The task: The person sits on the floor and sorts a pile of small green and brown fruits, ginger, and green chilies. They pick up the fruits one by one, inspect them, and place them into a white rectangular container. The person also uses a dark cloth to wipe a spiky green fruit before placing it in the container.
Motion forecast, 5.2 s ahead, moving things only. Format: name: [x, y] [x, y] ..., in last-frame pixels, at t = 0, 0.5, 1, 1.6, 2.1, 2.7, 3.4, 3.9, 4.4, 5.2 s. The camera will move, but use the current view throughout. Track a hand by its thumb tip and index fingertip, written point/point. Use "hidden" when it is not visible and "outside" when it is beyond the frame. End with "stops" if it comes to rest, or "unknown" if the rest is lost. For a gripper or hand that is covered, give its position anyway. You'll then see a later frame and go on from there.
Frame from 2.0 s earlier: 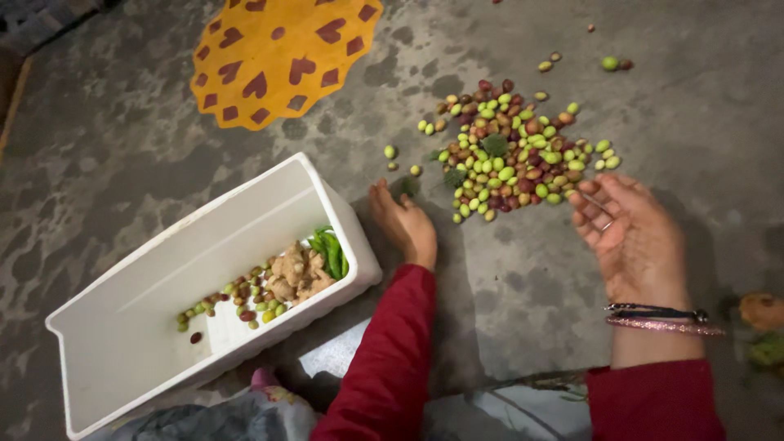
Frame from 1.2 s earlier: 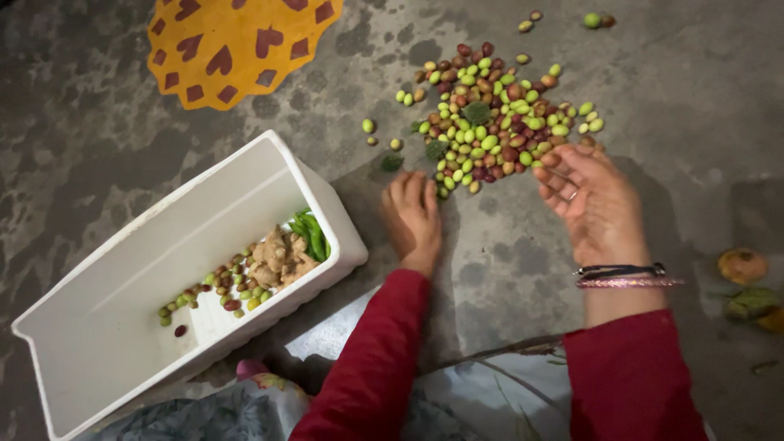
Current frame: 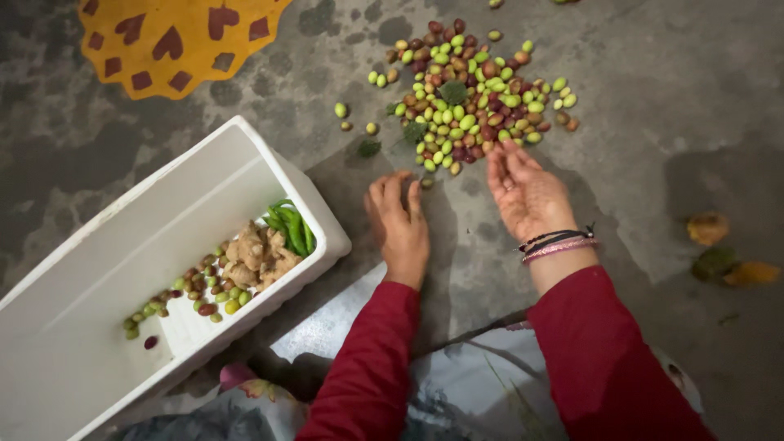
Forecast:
handful of small green and brown fruits: hidden [526, 180] [509, 181] [523, 176] [624, 171] [652, 132] [548, 168] [544, 174] [515, 172] [504, 184]
left hand: [416, 185]/[407, 173] [427, 186]/[412, 177] [425, 187]/[414, 180] [445, 171]/[439, 163] [537, 209]/[534, 183] outside [547, 149]/[542, 132] [451, 176]/[442, 171] [466, 165]/[466, 159] [495, 163]/[495, 147]
right hand: [511, 158]/[509, 147] [546, 142]/[531, 167] [523, 151]/[509, 163] [541, 153]/[529, 160] [646, 135]/[638, 149] [681, 96]/[658, 106] [570, 126]/[563, 137] [556, 131]/[544, 149] [522, 138]/[511, 143] [504, 148]/[486, 161]

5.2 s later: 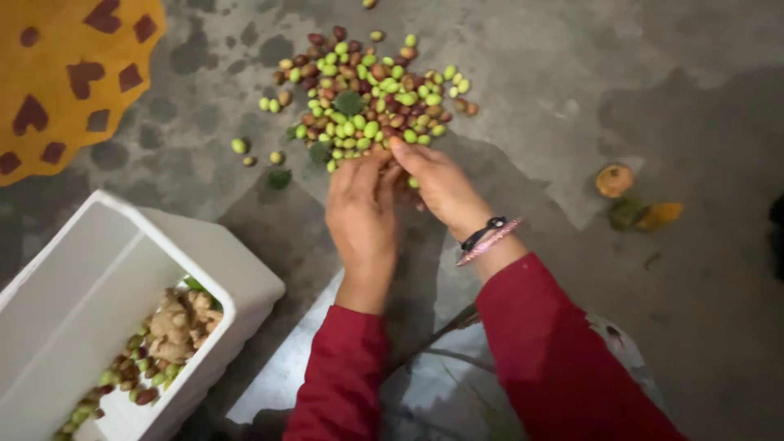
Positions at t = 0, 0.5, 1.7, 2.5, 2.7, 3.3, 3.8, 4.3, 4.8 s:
handful of small green and brown fruits: [413, 181] [426, 166] [451, 174] [450, 167] [443, 172] [467, 181] [456, 163] [462, 161] [462, 162]
left hand: [390, 167]/[385, 150] [394, 190]/[394, 179] [356, 167]/[340, 152] [390, 190]/[384, 173] [416, 185]/[396, 153] [397, 148]/[389, 121] [432, 149]/[419, 116] [336, 179]/[324, 160] [337, 185]/[330, 164]
right hand: [401, 146]/[389, 163] [428, 127]/[416, 145] [449, 129]/[441, 143] [459, 130]/[446, 138] [452, 129]/[440, 136] [484, 107]/[482, 157] [469, 131]/[456, 132] [473, 120]/[466, 133] [472, 118]/[463, 132]

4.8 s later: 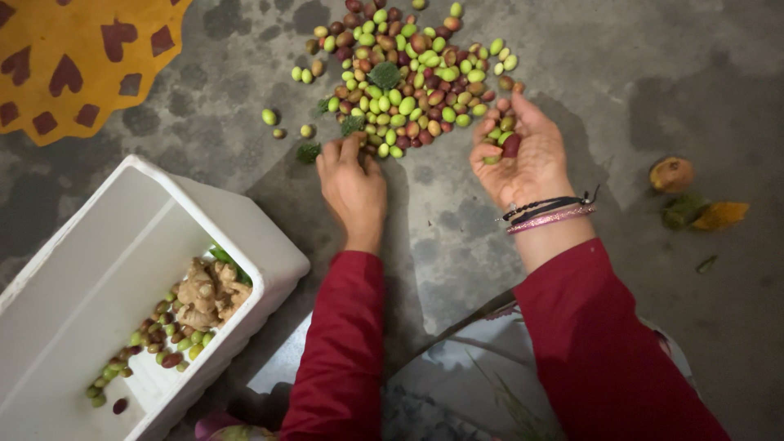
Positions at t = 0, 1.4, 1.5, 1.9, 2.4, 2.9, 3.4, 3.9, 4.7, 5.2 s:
handful of small green and brown fruits: [502, 138] [496, 147] [494, 146] [488, 147] [476, 155] [454, 174] [473, 183] [374, 287] outside hidden
left hand: [368, 158]/[362, 135] [369, 148]/[364, 140] [370, 151]/[364, 137] [370, 153]/[365, 146] [404, 166]/[395, 149] [435, 166]/[417, 145] [333, 336]/[321, 314] [255, 380]/[245, 364] outside [262, 359]/[246, 347]
right hand: [518, 91]/[506, 106] [501, 93]/[493, 108] [506, 86]/[495, 107] [486, 93]/[477, 113] [470, 112]/[459, 120] [447, 128]/[439, 146] [468, 109]/[454, 126] [434, 186]/[409, 188] [129, 374]/[127, 345] [458, 143]/[452, 147]

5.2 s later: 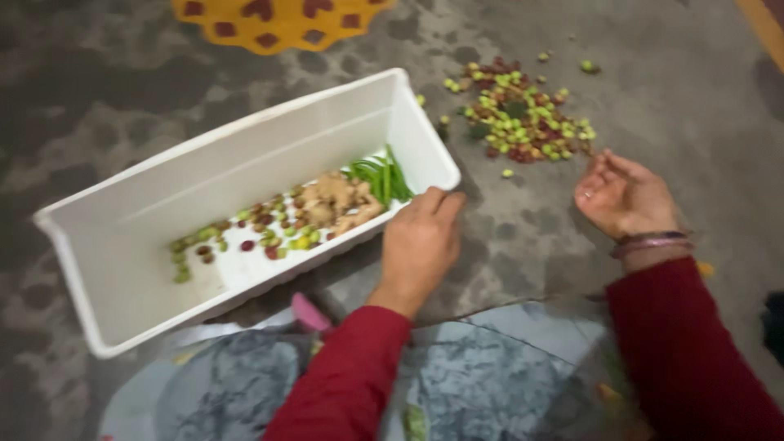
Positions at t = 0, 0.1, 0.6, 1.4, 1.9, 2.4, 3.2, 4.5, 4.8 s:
spiky green fruit: [516, 110] [516, 110] [516, 110] [516, 110] [522, 100] [539, 157] [524, 176] hidden [555, 173]
left hand: [455, 218]/[462, 200] [463, 224]/[472, 206] [507, 235]/[516, 218] [502, 225]/[504, 212] [504, 228]/[508, 213] [515, 185]/[500, 155] [537, 182]/[517, 145] [528, 206]/[541, 157] [499, 207]/[516, 156]
right hand: [614, 153]/[609, 154] [612, 144]/[606, 144] [524, 144]/[528, 137] [538, 97]/[550, 72] [528, 103]/[536, 73] [562, 135]/[528, 143] [550, 163]/[516, 165] [552, 161]/[532, 170] [573, 155]/[559, 164]

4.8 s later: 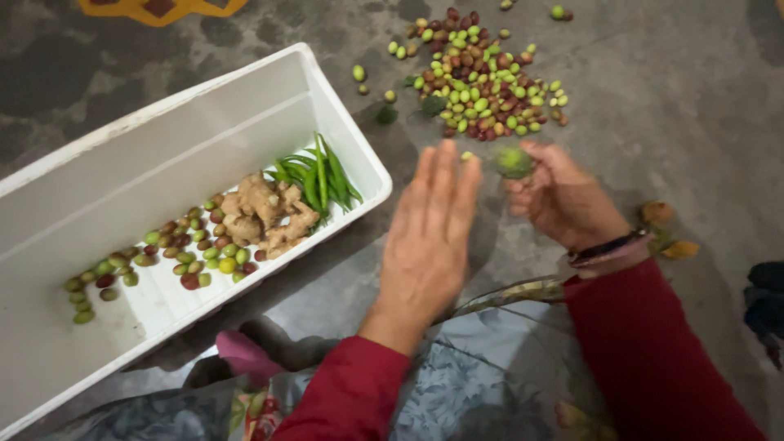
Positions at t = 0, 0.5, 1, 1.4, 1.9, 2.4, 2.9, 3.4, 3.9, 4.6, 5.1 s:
spiky green fruit: [513, 163] [502, 170] [496, 180] [473, 189] [528, 210] [539, 220] [556, 259] [553, 266] [527, 272] [472, 263] [496, 271]
dark cloth: [766, 304] [766, 304] [766, 304] [766, 304] [766, 304] [742, 261] outside [683, 330] [523, 267] [530, 265] [513, 244]
left hand: [450, 224]/[463, 163] [444, 223]/[454, 171] [470, 231]/[503, 173] [488, 216]/[459, 166] [538, 223]/[519, 180] [540, 252]/[530, 192] [542, 276]/[548, 218] [537, 287]/[534, 219] [504, 281]/[528, 246] [470, 287]/[455, 241] [498, 340]/[514, 301]
right hand: [532, 144]/[517, 157] [516, 155]/[496, 176] [508, 167]/[506, 210] [498, 175]/[470, 174] [693, 297]/[697, 275] [699, 275]/[714, 275] outside [653, 383]/[709, 283] [533, 245]/[507, 218] [555, 235]/[522, 214] [534, 213]/[510, 214]

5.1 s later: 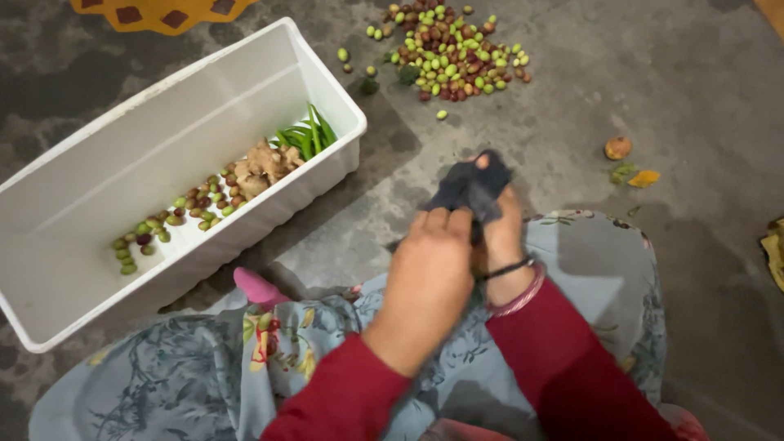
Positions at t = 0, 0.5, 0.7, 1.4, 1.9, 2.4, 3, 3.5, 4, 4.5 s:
spiky green fruit: [432, 187] [451, 190] [450, 183] [489, 259] [447, 197] [476, 238] [456, 215] [441, 196] [433, 188] [413, 174]
dark cloth: [470, 189] [481, 221] [466, 215] [485, 199] [480, 228] [483, 196] [455, 233] [460, 217] [475, 194] [443, 224]
left hand: [457, 261]/[464, 223] [443, 200]/[444, 164] [430, 212]/[438, 160] [483, 280]/[489, 242] [435, 196]/[444, 169] [478, 257]/[480, 218] [432, 196]/[422, 164] [444, 208]/[435, 182] [407, 178]/[430, 174] [403, 177]/[400, 155]
right hand: [488, 162]/[470, 167] [491, 178]/[459, 170] [469, 185]/[453, 164] [509, 170]/[482, 174] [491, 178]/[465, 180] [523, 162]/[500, 172] [462, 257]/[448, 196] [459, 205]/[442, 185] [476, 165]/[448, 156] [441, 197]/[434, 173]

